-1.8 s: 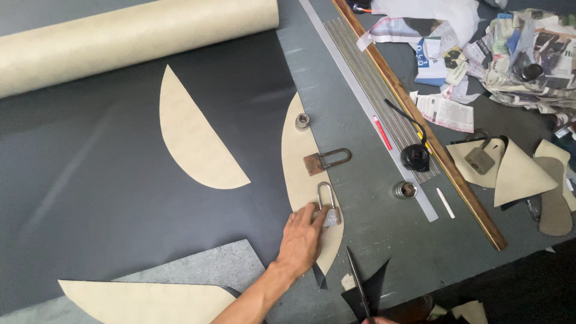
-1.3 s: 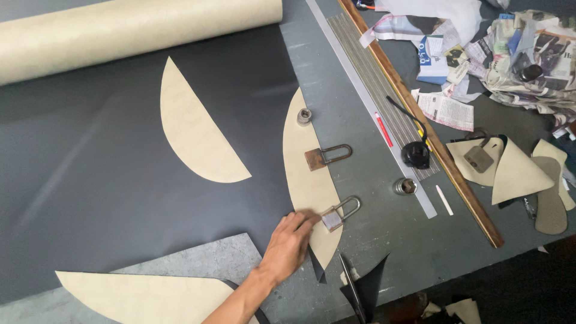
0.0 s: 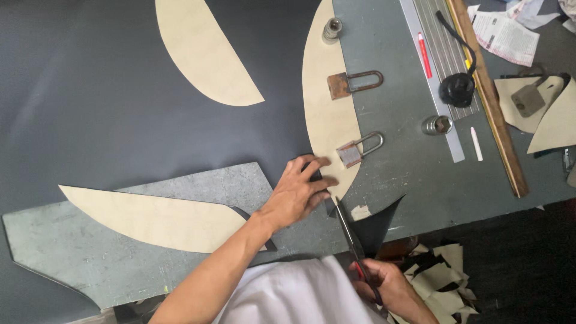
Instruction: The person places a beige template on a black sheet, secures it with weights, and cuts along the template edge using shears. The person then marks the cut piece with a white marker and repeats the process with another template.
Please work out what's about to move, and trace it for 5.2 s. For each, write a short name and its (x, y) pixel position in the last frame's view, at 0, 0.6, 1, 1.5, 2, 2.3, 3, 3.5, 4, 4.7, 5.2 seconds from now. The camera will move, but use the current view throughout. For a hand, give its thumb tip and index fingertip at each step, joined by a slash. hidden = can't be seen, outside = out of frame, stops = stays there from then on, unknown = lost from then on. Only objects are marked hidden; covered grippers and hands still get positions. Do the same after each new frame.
red and black shears: (355, 247) (353, 245) (355, 243) (354, 241) (350, 236) (349, 233) (347, 227) (345, 224) (338, 216) (341, 217) (336, 207)
beige leaf-shaped template: (330, 112) (330, 116) (331, 116) (330, 116) (331, 115) (331, 116) (333, 119) (335, 118) (337, 121) (343, 117) (343, 117)
large black sheet with beige backing: (126, 108) (128, 113) (130, 115) (130, 113) (125, 114) (123, 113) (125, 115) (123, 110) (122, 89) (123, 91) (122, 94)
left hand: (323, 200)/(336, 184) (326, 213)/(336, 183) (326, 213)/(336, 183) (326, 214)/(337, 184) (325, 214)/(337, 169) (324, 214)/(334, 161) (319, 204)/(331, 156) (315, 195)/(332, 155) (319, 196)/(323, 161) (312, 190)/(308, 181) (310, 191)/(306, 183)
right hand: (355, 286)/(351, 276) (352, 283)/(354, 270) (353, 281)/(355, 270) (351, 281)/(354, 269) (347, 273)/(350, 261) (343, 270)/(347, 262) (340, 266)/(345, 256) (337, 260)/(342, 252) (333, 257)/(340, 248) (333, 255)/(341, 247) (329, 245)/(334, 238)

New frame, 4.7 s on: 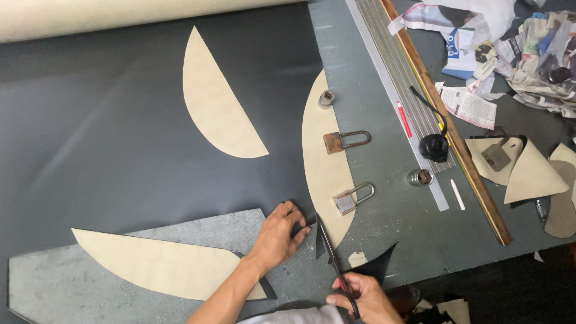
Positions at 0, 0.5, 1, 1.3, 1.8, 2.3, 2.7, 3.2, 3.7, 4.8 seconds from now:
red and black shears: (334, 260) (329, 249) (326, 238) (324, 233) (316, 214) (313, 191) (311, 178) (311, 159) (310, 142) (306, 116)
large black sheet with beige backing: (140, 146) (138, 149) (139, 149) (142, 144) (143, 130) (142, 115) (139, 107) (133, 99) (135, 101) (134, 105)
left hand: (305, 232)/(301, 224) (304, 233)/(299, 225) (301, 235)/(298, 228) (300, 234)/(297, 227) (298, 235)/(295, 227) (293, 232)/(288, 227) (280, 231)/(273, 227) (257, 220)/(251, 218) (245, 212)/(238, 210) (233, 207)/(228, 204)
right hand: (328, 300)/(336, 291) (323, 288)/(328, 281) (318, 273)/(325, 269) (314, 266)/(320, 260) (305, 244)/(309, 242) (299, 218)/(302, 220) (296, 206)/(301, 207) (293, 181)/(297, 188) (291, 162)/(295, 169) (287, 129)/(289, 138)

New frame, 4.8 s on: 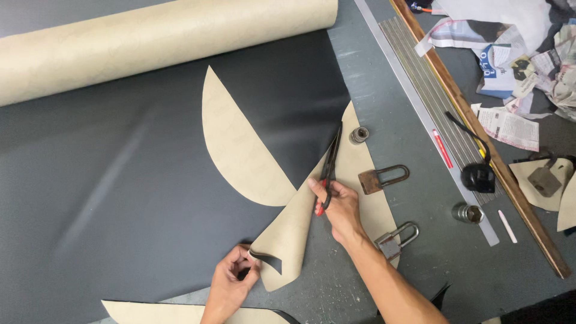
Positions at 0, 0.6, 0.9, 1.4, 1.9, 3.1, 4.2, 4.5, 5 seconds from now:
red and black shears: (329, 167) (332, 151) (331, 148) (333, 140) (350, 176) (442, 231) (468, 247) stops
silver padlock: (394, 243) (394, 243) (394, 243) (394, 243) (394, 243) (398, 235) (443, 237) stops
white marker: (508, 226) (508, 226) (508, 226) (508, 226) (508, 226) (508, 226) (508, 226) (502, 218) (500, 215)
beige leaf-shaped template: (372, 204) (372, 204) (372, 204) (372, 204) (372, 204) (372, 204) (358, 173) (390, 202) (410, 215)
large black sheet with beige backing: (157, 198) (158, 200) (156, 199) (155, 203) (152, 202) (141, 181) stops
left hand: (260, 267)/(255, 265) (256, 262)/(252, 262) (254, 263)/(250, 261) (252, 265)/(249, 263) (248, 261)/(244, 261) (387, 252)/(382, 222) (375, 247)/(379, 224) (396, 261)/(387, 223) (390, 200)/(380, 178)
right hand: (311, 183)/(313, 190) (312, 162)/(316, 175) (310, 156)/(313, 168) (312, 146)/(313, 157) (328, 189)/(331, 196) (425, 263)/(437, 248) (453, 244)/(454, 230) (470, 226)/(476, 209) (477, 222)/(485, 209)

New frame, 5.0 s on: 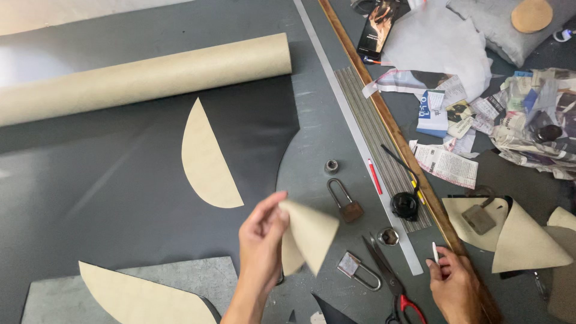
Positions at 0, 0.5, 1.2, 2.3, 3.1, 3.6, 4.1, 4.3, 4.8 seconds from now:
white marker: (435, 253) (435, 250) (327, 261) (327, 158) (304, 221) (288, 264) (286, 254) (293, 253) (326, 256)
beige leaf-shaped template: (309, 232) (299, 186) (298, 189) (276, 219) (248, 218) (248, 216) (250, 215) (250, 212) (251, 208)
black leaf-shaped cut piece: hidden hidden hidden (306, 212) (292, 202) stops
left hand: (285, 215)/(285, 196) (297, 235)/(272, 207) (288, 265)/(289, 230) (275, 275)/(280, 276) (293, 275)/(280, 231) (293, 279)/(280, 233) (294, 278)/(280, 231) (295, 277)/(281, 230) (264, 239)/(235, 224)
right hand: (429, 263)/(438, 249) (435, 260)/(441, 249) (335, 264)/(334, 251) (332, 158)/(337, 148) (292, 260)/(287, 252) (300, 259)/(294, 252) (296, 250)/(294, 244) (301, 246)/(299, 241) (333, 250)/(333, 244)

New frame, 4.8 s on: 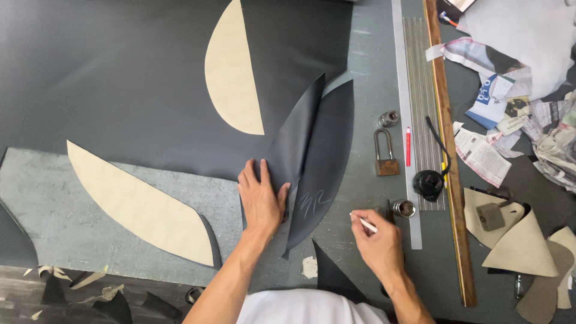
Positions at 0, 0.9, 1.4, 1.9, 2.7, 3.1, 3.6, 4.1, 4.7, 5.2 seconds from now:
white marker: (365, 223) (375, 239) (360, 235) (293, 211) (288, 228) (236, 250) (252, 209) (259, 225) hidden hidden
beige leaf-shaped template: (290, 148) (328, 150) (114, 234) outside (162, 200) (148, 217) (165, 215) (203, 215) outside outside
black leaf-shaped cut piece: (326, 157) (331, 100) (187, 241) outside (153, 167) (222, 234) (229, 218) (247, 223) (373, 316) hidden
beige leaf template with black backing piece: (144, 207) (144, 207) (144, 207) (144, 207) (144, 207) (166, 197) (187, 187) (217, 229) outside outside
left hand: (287, 184)/(263, 159) (322, 199)/(324, 180) (109, 194)/(88, 138) outside (120, 201)/(138, 159) (113, 219)/(121, 210) (159, 197)/(120, 186) (189, 204)/(188, 190) outside outside
right hand: (353, 217)/(355, 211) (362, 232)/(361, 226) (348, 231)/(348, 225) (289, 233)/(278, 214) (266, 235)/(272, 220) (231, 271)/(228, 255) (220, 242)/(241, 215) (241, 241)/(250, 232) (354, 319)/(359, 301) outside

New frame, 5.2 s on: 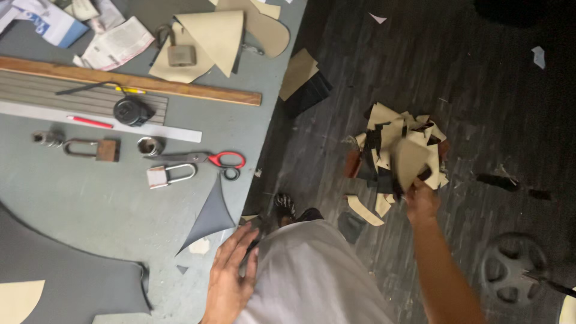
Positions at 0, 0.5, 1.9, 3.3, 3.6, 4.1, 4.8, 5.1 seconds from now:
white marker: hidden (342, 168) (200, 211) (168, 255) (176, 251) (180, 249) stops
beige leaf-shaped template: (410, 162) (416, 151) hidden hidden hidden hidden hidden hidden
beige half-moon template: (18, 302) (18, 302) (48, 285) stops
large black sheet with beige backing: (63, 279) (63, 279) (63, 279) outside stops
left hand: (254, 253)/(254, 232) (237, 246)/(232, 227) (101, 314)/(38, 319) outside stops
right hand: (416, 182)/(411, 176) (341, 155)/(338, 146) (199, 220)/(195, 212) (170, 266)/(169, 257) (176, 261)/(174, 252) stops

